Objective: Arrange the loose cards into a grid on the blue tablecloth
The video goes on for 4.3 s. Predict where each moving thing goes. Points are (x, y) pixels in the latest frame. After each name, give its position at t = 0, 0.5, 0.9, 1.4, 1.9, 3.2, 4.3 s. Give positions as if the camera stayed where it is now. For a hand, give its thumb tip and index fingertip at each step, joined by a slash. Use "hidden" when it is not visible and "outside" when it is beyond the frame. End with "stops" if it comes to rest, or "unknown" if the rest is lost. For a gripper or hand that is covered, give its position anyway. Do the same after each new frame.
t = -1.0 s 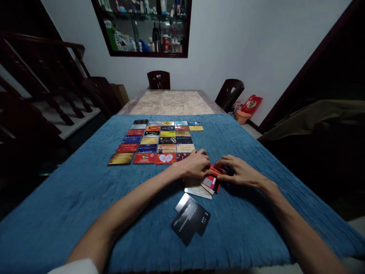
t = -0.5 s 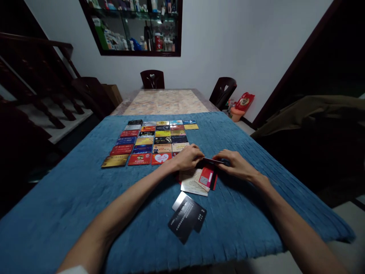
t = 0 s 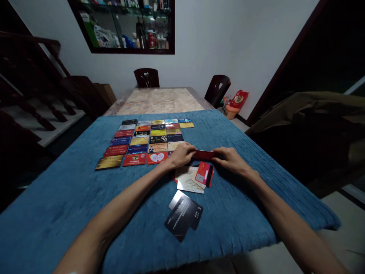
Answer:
red card with gold lettering: (204, 155) (204, 155) (202, 149) (192, 151) (169, 150) (111, 152) (114, 154)
left hand: (193, 153)/(197, 154) (192, 154)/(197, 154) (191, 147)/(195, 145) (183, 147)/(188, 145) (160, 149)/(167, 140) (110, 157)/(114, 147) (112, 158)/(116, 151)
right hand: (212, 158)/(210, 158) (212, 158)/(209, 158) (210, 155)/(209, 142) (201, 156)/(199, 144) (181, 153)/(177, 142) (124, 154)/(124, 147) (125, 156)/(127, 152)

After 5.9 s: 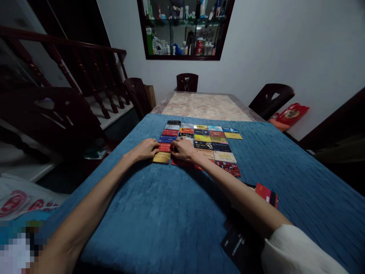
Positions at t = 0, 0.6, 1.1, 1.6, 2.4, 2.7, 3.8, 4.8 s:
black card with white text: (237, 247) (237, 247) (237, 247) (237, 247) (237, 239) (237, 239) (259, 187) (264, 181)
black card with gold lettering: hidden hidden hidden (259, 246) (260, 245) (260, 245) (270, 202) (264, 197)
left hand: (159, 149)/(159, 152) (159, 150)/(158, 153) (160, 144)/(160, 145) (207, 167)/(205, 168) (231, 246)/(238, 219) (231, 245)/(239, 221) (255, 191)/(266, 176) (266, 198)/(260, 182)
right hand: (172, 151)/(172, 149) (171, 150)/(172, 148) (180, 148)/(178, 144) (216, 153)/(213, 151) (244, 168)/(238, 168) (246, 170)/(240, 169) (265, 168)/(255, 168) (269, 169)/(263, 168)

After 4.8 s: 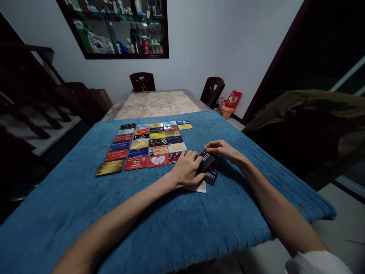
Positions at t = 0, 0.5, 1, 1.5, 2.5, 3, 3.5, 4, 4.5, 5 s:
black card with white text: (206, 161) (201, 153) (200, 151) (199, 151) (194, 145) (180, 145) (150, 132) (129, 124) (125, 124) (127, 126)
left hand: (206, 175)/(201, 163) (193, 156)/(197, 157) (189, 154)/(194, 154) (188, 153)/(194, 152) (184, 148)/(188, 139) (175, 148)/(177, 138) (147, 138)/(150, 129) (126, 132)/(130, 123) (122, 130)/(127, 125) (123, 131)/(129, 127)
right hand: (206, 151)/(204, 151) (206, 146)/(205, 151) (207, 142)/(205, 148) (205, 152)/(202, 151) (199, 150)/(198, 138) (189, 150)/(184, 136) (161, 137)/(157, 129) (141, 129)/(136, 121) (135, 128)/(131, 124) (136, 129)/(133, 127)

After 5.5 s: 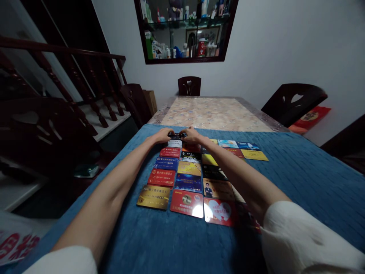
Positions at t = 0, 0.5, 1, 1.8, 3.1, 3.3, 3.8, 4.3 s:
left hand: (169, 138)/(174, 136) (168, 139)/(174, 136) (173, 132)/(175, 134) (232, 185)/(242, 188) outside outside outside outside
right hand: (181, 139)/(179, 135) (182, 139)/(177, 135) (187, 138)/(184, 135) (231, 165)/(226, 169) outside outside outside outside/(280, 255)

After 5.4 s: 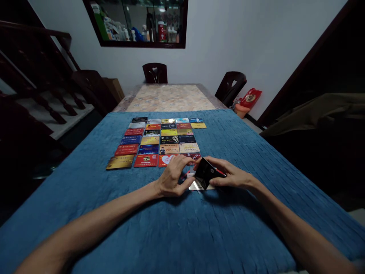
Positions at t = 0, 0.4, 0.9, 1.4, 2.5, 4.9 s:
black card with gold lettering: (205, 174) (207, 171) (200, 177) (198, 167) (191, 159) (169, 141)
left hand: (192, 177)/(196, 163) (194, 174)/(200, 163) (193, 179)/(200, 176) (188, 168)/(193, 165) (182, 164)/(187, 150) (163, 144)/(166, 142)
right hand: (208, 182)/(194, 164) (205, 179)/(192, 169) (201, 183)/(196, 182) (206, 167)/(200, 158) (200, 164)/(195, 149) unknown

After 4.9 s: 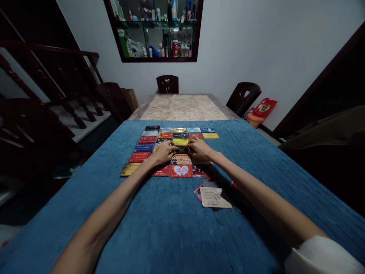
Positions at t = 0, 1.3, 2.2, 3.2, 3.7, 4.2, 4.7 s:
black card with white text: hidden (238, 199) (239, 196) (236, 178) (231, 173) (234, 168) (230, 164)
cream card with small print: (215, 198) (215, 198) (224, 200) (216, 195) stops
red card with black stripe: (234, 185) (234, 185) (238, 187) (239, 196) stops
left hand: (175, 152)/(178, 151) (224, 187)/(229, 181) (231, 200)/(229, 192) (225, 177)/(224, 181) (222, 174)/(228, 174) (218, 164)/(224, 165) (214, 160)/(221, 160)

